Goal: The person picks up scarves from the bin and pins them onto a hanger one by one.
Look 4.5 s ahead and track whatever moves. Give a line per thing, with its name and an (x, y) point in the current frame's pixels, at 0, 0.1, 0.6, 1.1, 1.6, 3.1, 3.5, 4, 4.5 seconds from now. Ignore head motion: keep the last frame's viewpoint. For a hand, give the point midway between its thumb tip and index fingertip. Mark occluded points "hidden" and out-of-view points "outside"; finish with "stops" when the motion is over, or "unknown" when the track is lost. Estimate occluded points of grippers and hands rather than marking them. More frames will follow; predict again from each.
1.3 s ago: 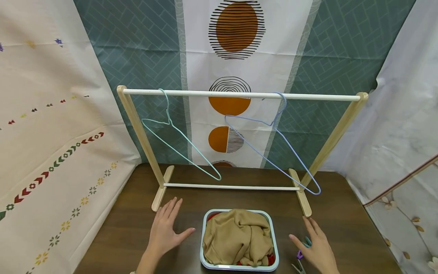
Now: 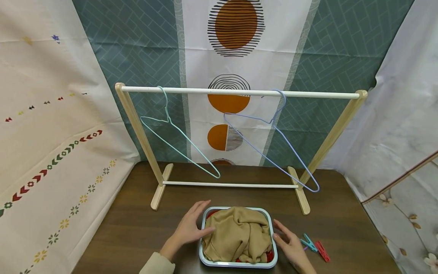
tan fringed scarf: (237, 235) (237, 235) (237, 235) (237, 235) (237, 234) (236, 230) (235, 225) (228, 217) (216, 208)
left hand: (211, 216) (213, 217) (216, 222) (211, 223) (213, 215) (224, 206) (224, 196) (217, 186) (204, 173)

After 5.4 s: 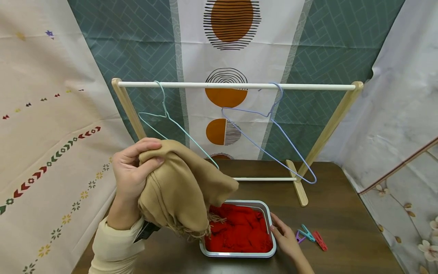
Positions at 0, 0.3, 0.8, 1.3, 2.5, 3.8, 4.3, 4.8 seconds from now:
tan fringed scarf: (183, 188) (176, 187) (163, 186) (162, 186) (167, 186) (185, 178) (196, 183) (206, 177)
mint green wire hanger: (172, 132) (172, 132) (172, 132) (172, 132) (168, 132) (196, 134) (192, 146) (199, 147)
left hand: (160, 152) (152, 150) (136, 148) (137, 147) (145, 148) (167, 138) (181, 134) (194, 128)
right hand: (269, 221) (271, 213) (254, 187) (222, 165) (196, 150) (235, 160) (240, 175) (244, 179)

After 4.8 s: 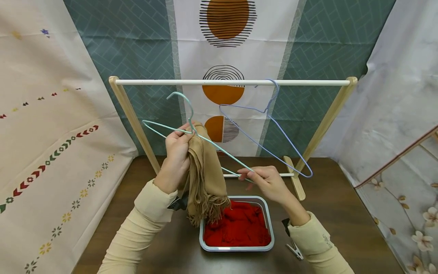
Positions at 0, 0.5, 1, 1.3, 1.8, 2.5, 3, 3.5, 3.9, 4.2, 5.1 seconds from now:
tan fringed scarf: (204, 174) (204, 177) (205, 181) (213, 176) (213, 184) (218, 173) (218, 178) (221, 175) (220, 175) (217, 178) (226, 191)
mint green wire hanger: (196, 143) (206, 143) (210, 146) (220, 137) (211, 143) (229, 140) (230, 140) (235, 136) (233, 138) (229, 139) (223, 147)
left hand: (192, 125) (212, 137) (219, 147) (221, 146) (215, 140) (225, 138) (225, 150) (228, 162) (227, 165) (225, 158) (233, 146)
right hand: (241, 174) (245, 175) (246, 178) (252, 174) (249, 181) (261, 183) (265, 181) (268, 177) (268, 177) (265, 179) (260, 184)

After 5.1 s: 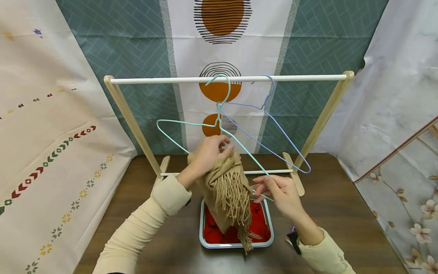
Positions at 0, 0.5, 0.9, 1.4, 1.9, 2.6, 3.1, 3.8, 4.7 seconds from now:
tan fringed scarf: (224, 189) (227, 183) (227, 175) (225, 170) (221, 168) (228, 178) (221, 186) (215, 185) (215, 179)
mint green wire hanger: (216, 145) (222, 134) (223, 132) (224, 126) (225, 132) (220, 135) (211, 140) (210, 137) (217, 133)
left hand: (230, 144) (210, 149) (219, 179) (223, 178) (195, 156) (226, 182) (225, 165) (228, 145) (188, 149)
right hand: (257, 181) (264, 172) (264, 169) (263, 167) (264, 169) (261, 171) (255, 173) (252, 172) (260, 169)

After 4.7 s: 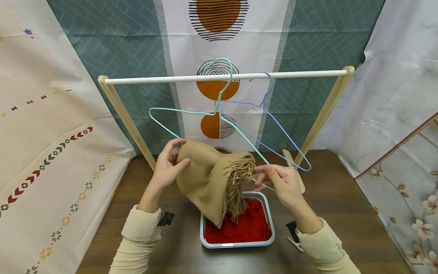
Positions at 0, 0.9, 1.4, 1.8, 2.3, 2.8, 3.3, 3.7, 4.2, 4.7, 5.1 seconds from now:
tan fringed scarf: (214, 180) (202, 176) (210, 180) (207, 176) (206, 175) (206, 179) (205, 179) (204, 176) (202, 176) (203, 178) (206, 185)
mint green wire hanger: (214, 133) (218, 137) (213, 140) (212, 136) (210, 135) (208, 140) (204, 143) (207, 140) (205, 140) (206, 141) (205, 145)
left hand: (186, 149) (183, 138) (188, 149) (226, 166) (230, 166) (225, 162) (235, 162) (233, 174) (227, 178) (214, 169) (209, 173)

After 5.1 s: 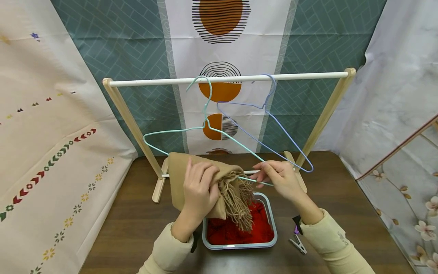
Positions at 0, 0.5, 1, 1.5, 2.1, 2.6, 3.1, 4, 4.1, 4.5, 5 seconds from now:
tan fringed scarf: (209, 186) (209, 169) (211, 183) (214, 186) (213, 189) (212, 195) (207, 191) (212, 194) (211, 192) (211, 196) (215, 187)
mint green wire hanger: (208, 146) (214, 134) (214, 141) (217, 141) (214, 144) (211, 150) (211, 151) (210, 155) (207, 162) (214, 154) (216, 151)
left hand: (212, 173) (217, 187) (171, 160) (184, 169) (184, 185) (180, 181) (174, 167) (187, 163) (190, 162) (180, 157) (177, 166)
right hand: (255, 168) (263, 162) (269, 164) (272, 162) (272, 163) (269, 166) (267, 169) (265, 175) (262, 178) (268, 174) (271, 173)

